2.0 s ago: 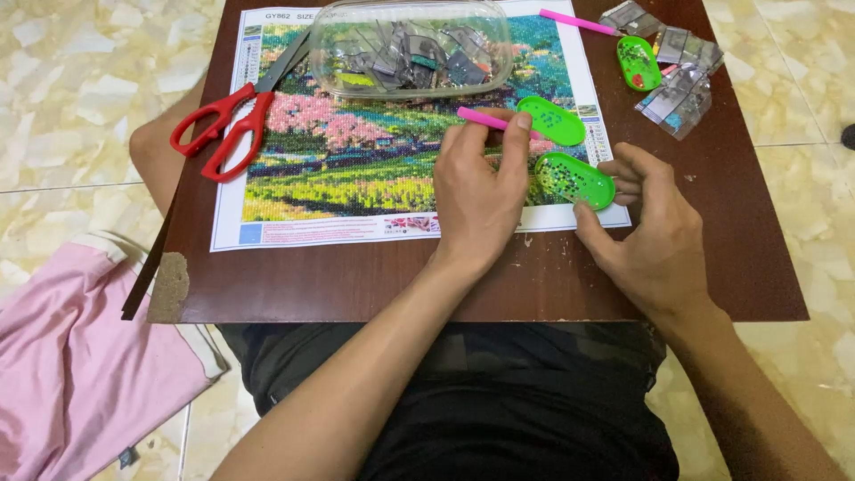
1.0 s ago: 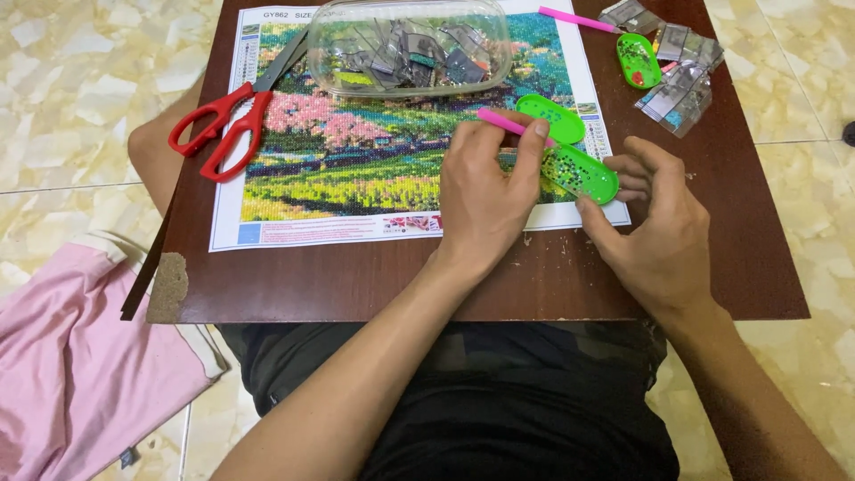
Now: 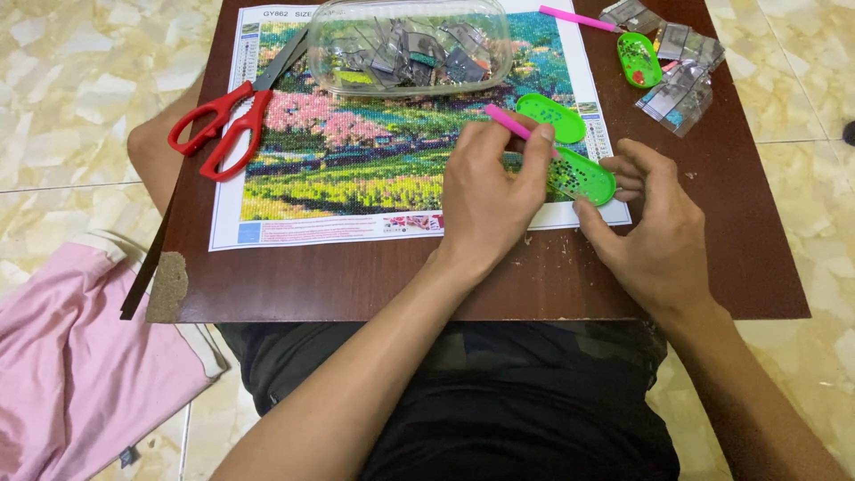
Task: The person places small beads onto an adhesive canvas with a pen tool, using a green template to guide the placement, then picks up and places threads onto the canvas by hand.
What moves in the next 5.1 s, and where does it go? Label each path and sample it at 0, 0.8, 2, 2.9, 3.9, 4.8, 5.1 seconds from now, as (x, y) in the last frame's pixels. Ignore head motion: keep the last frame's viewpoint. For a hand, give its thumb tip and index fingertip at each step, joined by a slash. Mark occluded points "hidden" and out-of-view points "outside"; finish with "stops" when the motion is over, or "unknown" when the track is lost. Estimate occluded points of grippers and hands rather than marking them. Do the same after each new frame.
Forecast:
pink applicator pen: (522, 132) (529, 130) (239, 92) (339, 80) (566, 152) (490, 121) (493, 122)
left hand: (544, 136)/(541, 143) (552, 139)/(548, 147) (261, 101)/(278, 132) (366, 95)/(384, 118) (589, 164)/(575, 162) (511, 114)/(505, 118) (514, 114)/(506, 120)

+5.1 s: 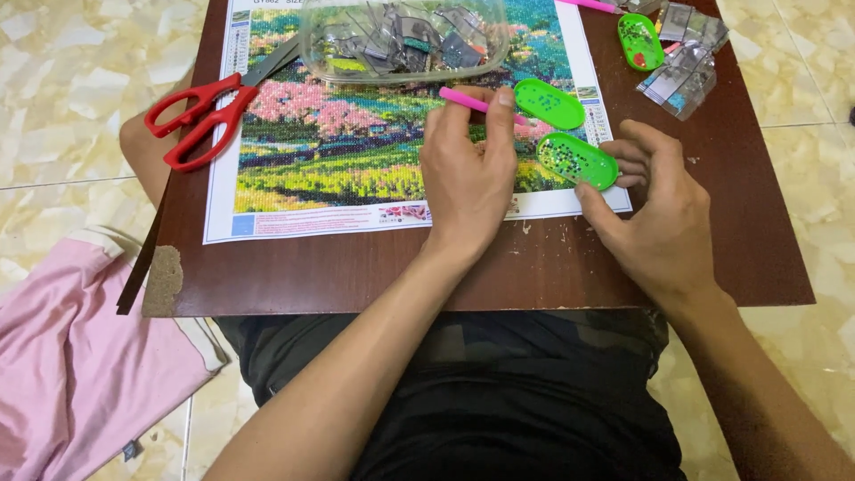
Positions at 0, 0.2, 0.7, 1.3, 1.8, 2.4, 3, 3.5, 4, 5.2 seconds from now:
pink applicator pen: (486, 108) (490, 110) (492, 109) (487, 108) (484, 108) (432, 92) (361, 97) (367, 98) (369, 100) (524, 125)
green tray with dark beads: (577, 160) (576, 163) (575, 162) (616, 143) (629, 144) (634, 145) (634, 145) (634, 145) (633, 146) (587, 160)
left hand: (508, 99)/(500, 106) (511, 103)/(504, 109) (514, 104)/(505, 107) (512, 104)/(506, 112) (510, 104)/(502, 110) (442, 75)/(457, 85) (376, 81)/(387, 91) (383, 83)/(392, 98) (387, 86)/(392, 99) (546, 126)/(534, 123)
right hand: (586, 192)/(633, 127) (586, 193)/(631, 129) (585, 194)/(629, 129) (618, 170)/(668, 123) (631, 168)/(676, 130) (632, 170)/(680, 130) (629, 171)/(681, 133) (632, 172)/(680, 134) (629, 174)/(679, 135) (592, 193)/(634, 131)

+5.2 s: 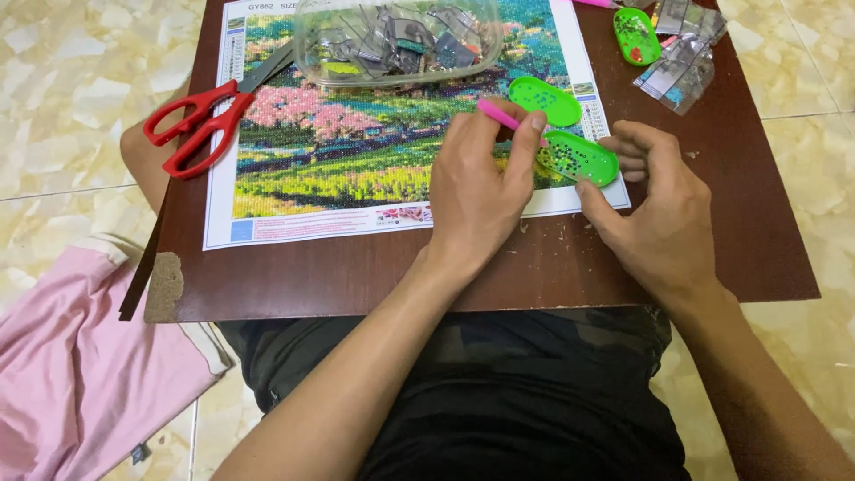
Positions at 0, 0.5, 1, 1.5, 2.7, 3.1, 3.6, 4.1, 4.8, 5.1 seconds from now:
pink applicator pen: (513, 124) (488, 122) (289, 145) (241, 188) (265, 187) (264, 187) stops
green tray with dark beads: (578, 158) (568, 161) (490, 153) (450, 155) stops
left hand: (535, 124)/(523, 121) (514, 123)/(504, 123) (302, 132)/(316, 134) (251, 176)/(264, 187) (281, 178)/(283, 191) (279, 177)/(282, 191) (279, 177)/(283, 193) (273, 180)/(278, 192) stops
right hand: (584, 190)/(624, 127) (576, 192)/(614, 132) (502, 182)/(528, 117) (464, 183)/(480, 123) stops

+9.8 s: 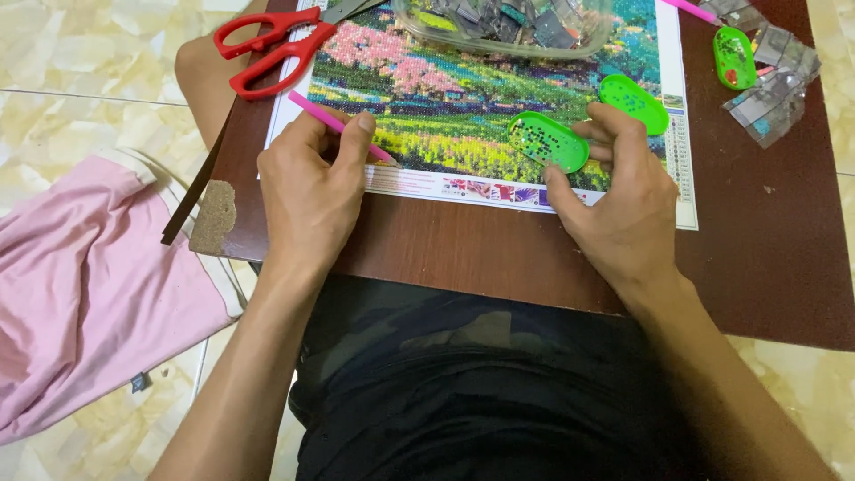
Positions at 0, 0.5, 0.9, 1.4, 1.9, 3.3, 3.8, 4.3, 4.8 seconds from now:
pink applicator pen: (343, 130) (339, 125) (340, 128) (339, 127) (333, 127) (319, 119) stops
green tray with dark beads: (548, 142) (546, 144) (544, 147) (538, 148) (537, 149) (460, 140) (466, 143) stops
left hand: (364, 120)/(363, 142) (358, 116)/(359, 136) (359, 115)/(358, 136) (359, 116)/(358, 135) (350, 114)/(350, 139) (340, 105)/(341, 120) stops
right hand: (554, 171)/(596, 106) (552, 174)/(594, 105) (550, 177)/(589, 108) (546, 178)/(594, 111) (545, 181)/(592, 111) (469, 168)/(488, 105) (651, 129)/(647, 122) outside/(830, 157) outside/(816, 159)

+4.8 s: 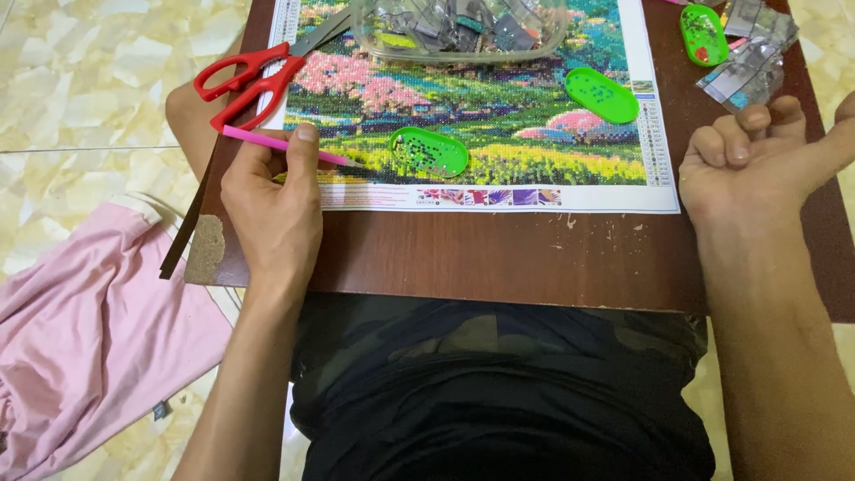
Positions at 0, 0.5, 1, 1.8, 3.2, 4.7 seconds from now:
pink applicator pen: (290, 147) (363, 104) (712, 203) (560, 89) (414, 147) (357, 135)
left hand: (305, 130)/(312, 149) (378, 110)/(399, 118) (683, 182)/(706, 160) (580, 93)/(573, 86) (438, 135)/(438, 131) (388, 117)/(394, 122)
right hand: outside/(791, 121) outside/(782, 110) outside/(792, 125) (739, 164)/(729, 155) (815, 123)/(805, 98) (776, 139)/(782, 155)

